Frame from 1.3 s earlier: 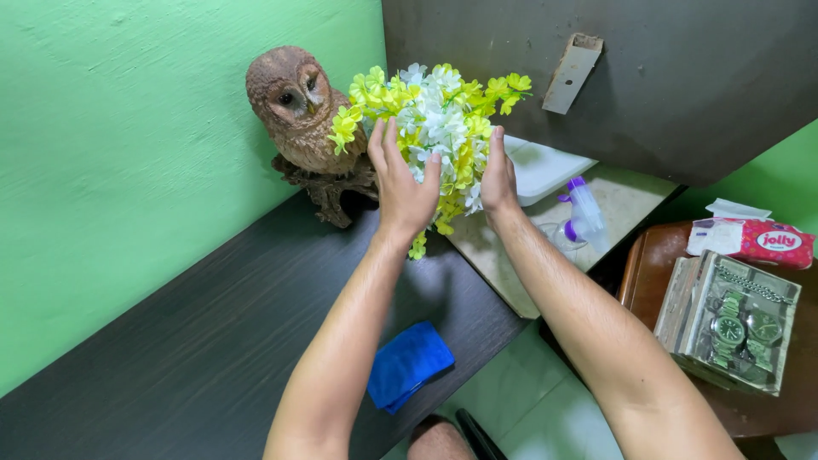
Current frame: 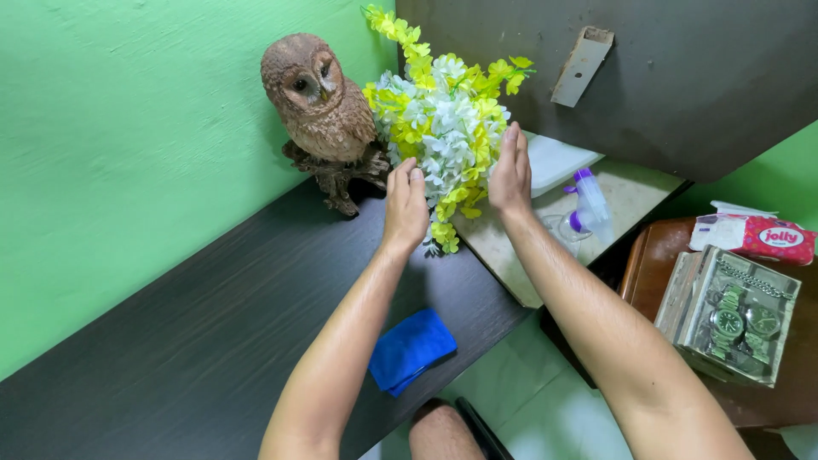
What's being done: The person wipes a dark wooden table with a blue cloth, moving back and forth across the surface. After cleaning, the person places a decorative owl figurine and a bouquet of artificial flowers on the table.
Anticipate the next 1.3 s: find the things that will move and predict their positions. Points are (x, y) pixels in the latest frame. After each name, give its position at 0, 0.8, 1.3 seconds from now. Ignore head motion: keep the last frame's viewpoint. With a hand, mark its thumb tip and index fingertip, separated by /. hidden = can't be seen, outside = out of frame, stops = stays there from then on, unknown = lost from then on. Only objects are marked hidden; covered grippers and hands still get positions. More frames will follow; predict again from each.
folded blue cloth: (412, 350) (412, 350) (401, 325)
left hand: (414, 169)/(413, 159) (411, 267)/(419, 269) (422, 374)/(405, 336)
right hand: (513, 130)/(515, 124) (469, 265)/(475, 230) (420, 359)/(418, 319)

